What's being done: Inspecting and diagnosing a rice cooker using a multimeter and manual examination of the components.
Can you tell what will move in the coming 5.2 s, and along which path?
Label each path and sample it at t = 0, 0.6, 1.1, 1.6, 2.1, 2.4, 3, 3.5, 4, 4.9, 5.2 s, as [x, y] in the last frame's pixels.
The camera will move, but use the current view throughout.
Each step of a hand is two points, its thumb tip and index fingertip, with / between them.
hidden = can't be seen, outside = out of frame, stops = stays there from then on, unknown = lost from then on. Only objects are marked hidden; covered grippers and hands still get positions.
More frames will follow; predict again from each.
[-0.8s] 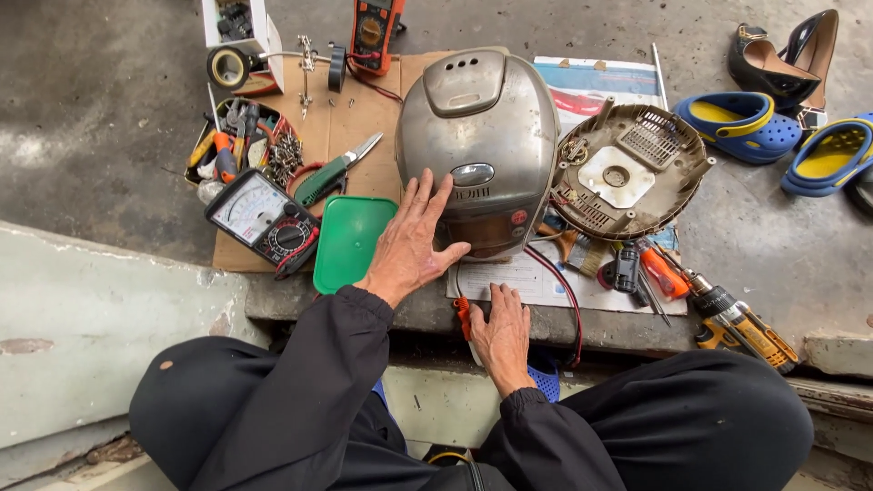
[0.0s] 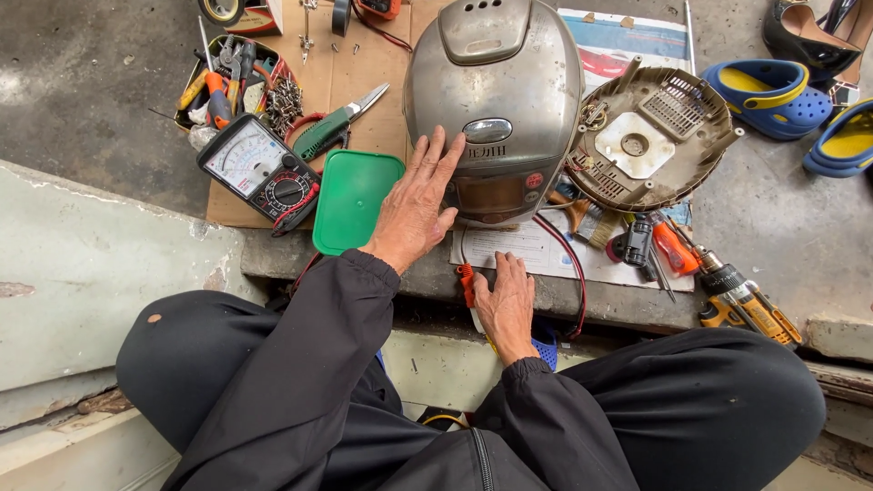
left hand: [448, 212]/[461, 138] [455, 197]/[427, 113] [452, 185]/[429, 112] [451, 184]/[429, 112] [443, 186]/[428, 116] stops
right hand: [476, 275]/[496, 253] [476, 277]/[497, 253] [477, 278]/[497, 254] [477, 276]/[496, 254] [478, 280]/[498, 256] [479, 280]/[498, 258] [479, 280]/[499, 256] [480, 281]/[499, 257] [480, 281]/[499, 257] [480, 281]/[500, 257] [509, 253]/[521, 240]

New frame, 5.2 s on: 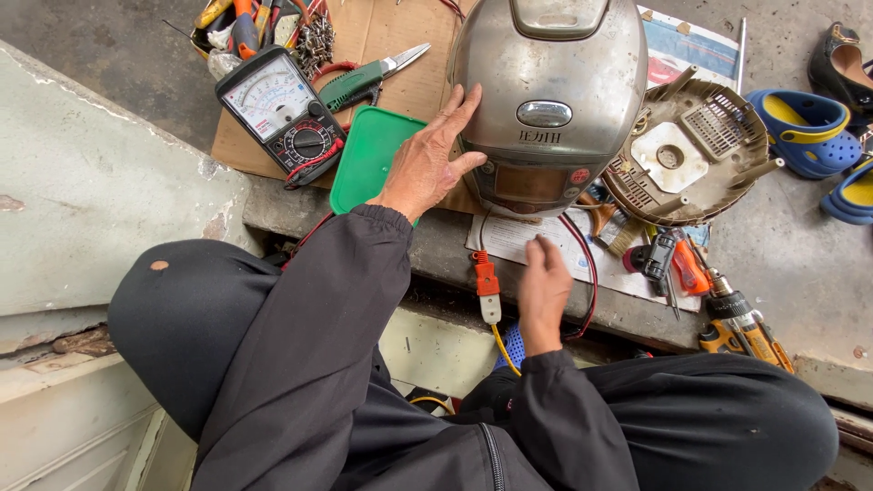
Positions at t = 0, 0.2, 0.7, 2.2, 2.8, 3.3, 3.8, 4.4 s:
left hand: [477, 161]/[479, 89] [494, 171]/[476, 92] [498, 65]/[453, 35] [566, 130]/[476, 24] [597, 81]/outside outside outside outside
right hand: [530, 247]/[541, 235] [572, 224]/[563, 220] [752, 140]/[711, 133] [635, 46]/[660, 59] [709, 5]/[685, 13] outside [786, 50]/[735, 44] [582, 141]/[548, 126]

